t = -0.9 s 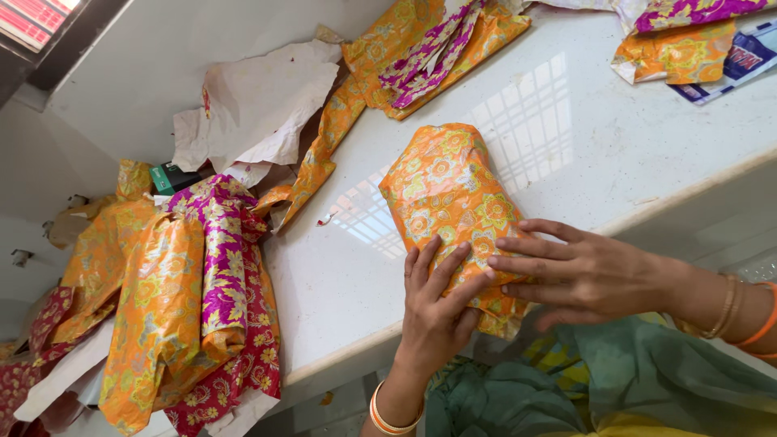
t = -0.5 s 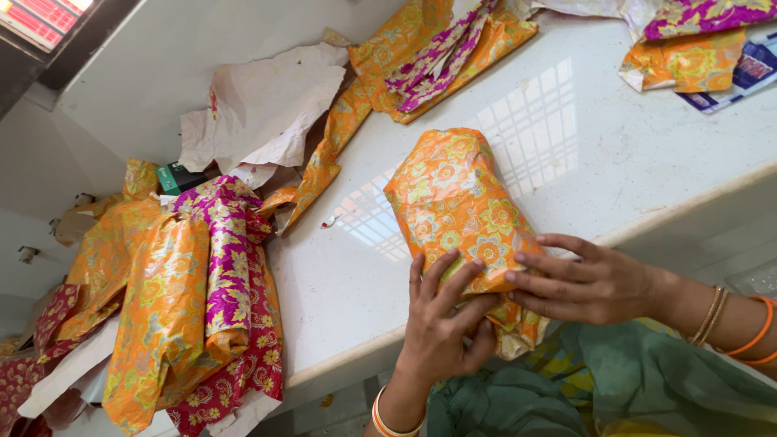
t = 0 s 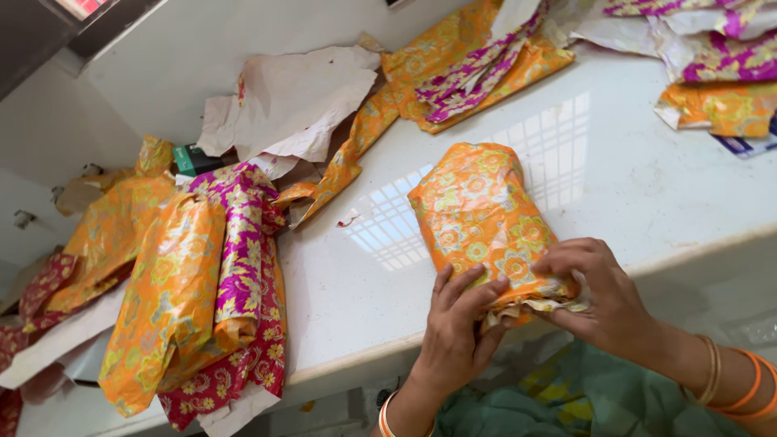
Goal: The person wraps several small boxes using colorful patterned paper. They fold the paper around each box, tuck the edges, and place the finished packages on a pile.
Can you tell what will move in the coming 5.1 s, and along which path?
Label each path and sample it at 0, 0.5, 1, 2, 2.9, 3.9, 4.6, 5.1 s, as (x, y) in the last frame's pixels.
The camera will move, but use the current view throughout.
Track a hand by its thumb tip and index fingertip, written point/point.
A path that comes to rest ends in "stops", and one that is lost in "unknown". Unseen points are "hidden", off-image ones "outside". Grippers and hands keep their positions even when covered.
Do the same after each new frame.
box wrapped in orange floral paper: (488, 231) (475, 228) (444, 232) (144, 237) (166, 248) stops
left hand: (509, 322)/(494, 295) (515, 308)/(445, 232) (480, 318)/(424, 235) (162, 288)/(146, 244) (97, 342)/(64, 352) (188, 274)/(173, 255) (179, 281)/(178, 255) (184, 279)/(182, 259)
right hand: (541, 308)/(547, 267) (530, 295)/(493, 232) (493, 307)/(472, 243) (176, 286)/(170, 232) (345, 313)/(273, 277) (455, 279)/(436, 263) (249, 136)/(249, 121) (275, 151)/(273, 141)

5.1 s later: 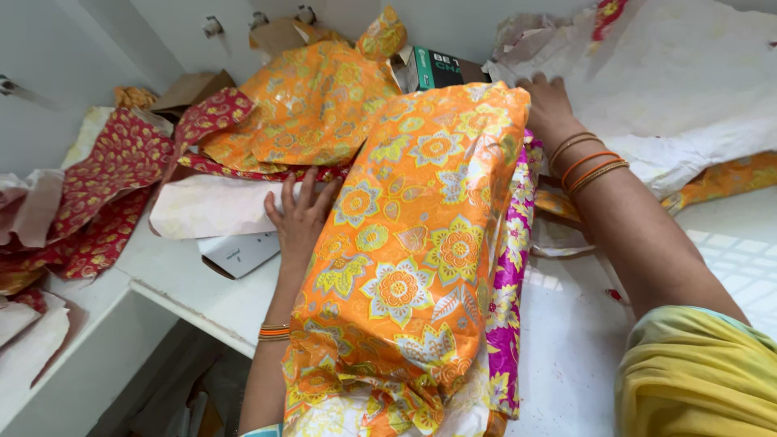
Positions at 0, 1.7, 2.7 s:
black and green box: (447, 70) hidden outside
left hand: (320, 201)/(332, 179) (162, 415)/(96, 398) outside

